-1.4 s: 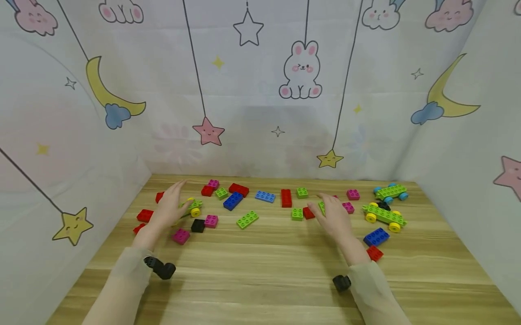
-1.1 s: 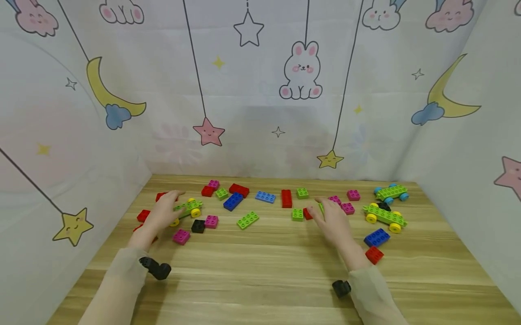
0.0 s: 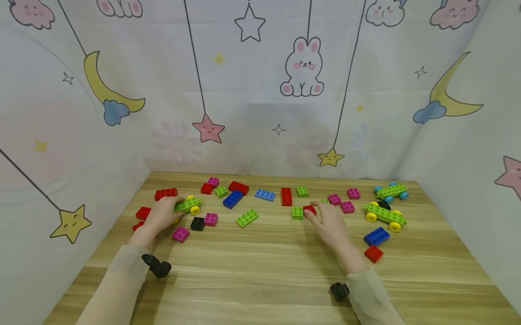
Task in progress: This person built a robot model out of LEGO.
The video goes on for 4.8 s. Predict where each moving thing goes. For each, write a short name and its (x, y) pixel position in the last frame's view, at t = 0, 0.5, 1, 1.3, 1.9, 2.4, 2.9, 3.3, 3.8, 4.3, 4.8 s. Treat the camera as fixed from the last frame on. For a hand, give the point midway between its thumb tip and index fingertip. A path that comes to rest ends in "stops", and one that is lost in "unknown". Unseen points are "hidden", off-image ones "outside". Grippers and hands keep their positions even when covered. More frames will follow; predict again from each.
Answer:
green LEGO car base with yellow wheels: (183, 208) (182, 205) (193, 200) (209, 205) (243, 225) (258, 235) (262, 243) (261, 246) (261, 251) stops
left hand: (182, 205) (183, 201) (194, 197) (210, 203) (243, 221) (257, 233) (261, 239) (260, 244) (260, 249) (261, 248) (251, 232)
right hand: (303, 205) (302, 206) (297, 207) (293, 208) (280, 218) (277, 227) (272, 235) (271, 238) stops

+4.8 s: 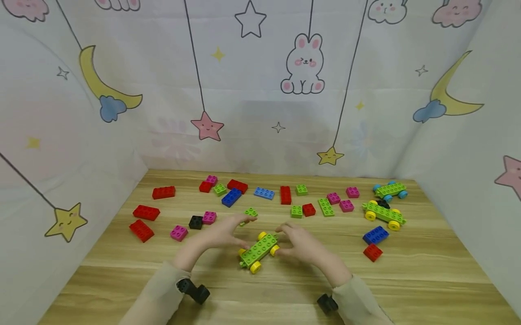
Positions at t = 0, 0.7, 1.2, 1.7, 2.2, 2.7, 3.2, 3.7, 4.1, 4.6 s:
left hand: (250, 231) (251, 242) (255, 246) (258, 246) (259, 245) (259, 246) (259, 246) (259, 245) (256, 240) (229, 216)

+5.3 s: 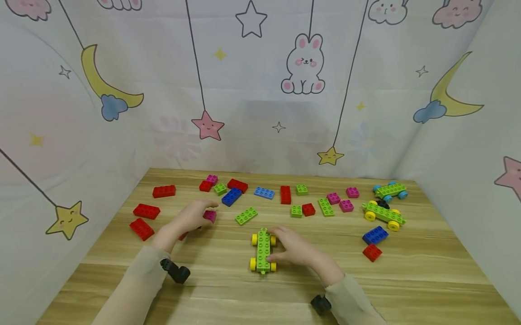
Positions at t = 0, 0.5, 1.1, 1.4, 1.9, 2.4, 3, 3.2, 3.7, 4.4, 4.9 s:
pink square LEGO brick: (210, 217) (210, 216) (214, 212) (225, 212) (244, 218) (255, 225) (259, 232) (260, 233) (262, 236) stops
left hand: (213, 212) (211, 215) (216, 211) (225, 211) (244, 218) (256, 226) (259, 231) (260, 232) stops

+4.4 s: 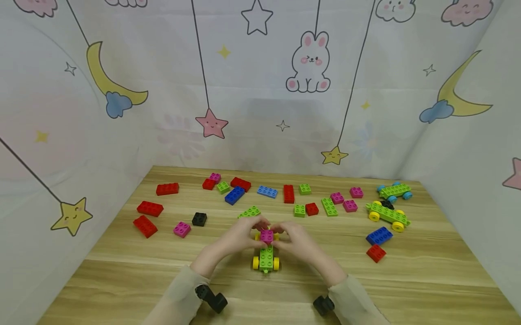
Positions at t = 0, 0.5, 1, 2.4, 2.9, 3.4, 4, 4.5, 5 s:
left hand: (265, 234) (264, 235) (263, 235) (261, 237) (261, 238) (261, 238) (262, 239) (262, 236) (250, 216)

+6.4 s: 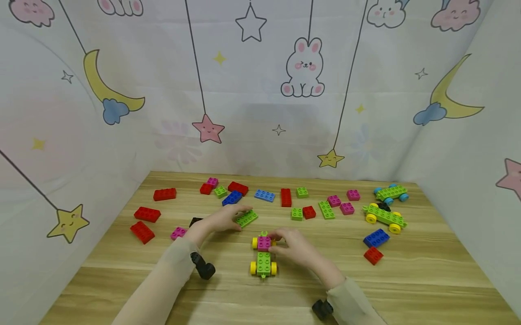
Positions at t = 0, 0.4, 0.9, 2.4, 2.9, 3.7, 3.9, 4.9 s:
green flat 2x4 LEGO plate: (247, 218) (247, 219) (247, 219) (248, 221) (255, 221) (266, 238) (266, 241) (264, 245)
left hand: (244, 217) (246, 218) (247, 218) (244, 218) (250, 220) (261, 236) (261, 239) (259, 244)

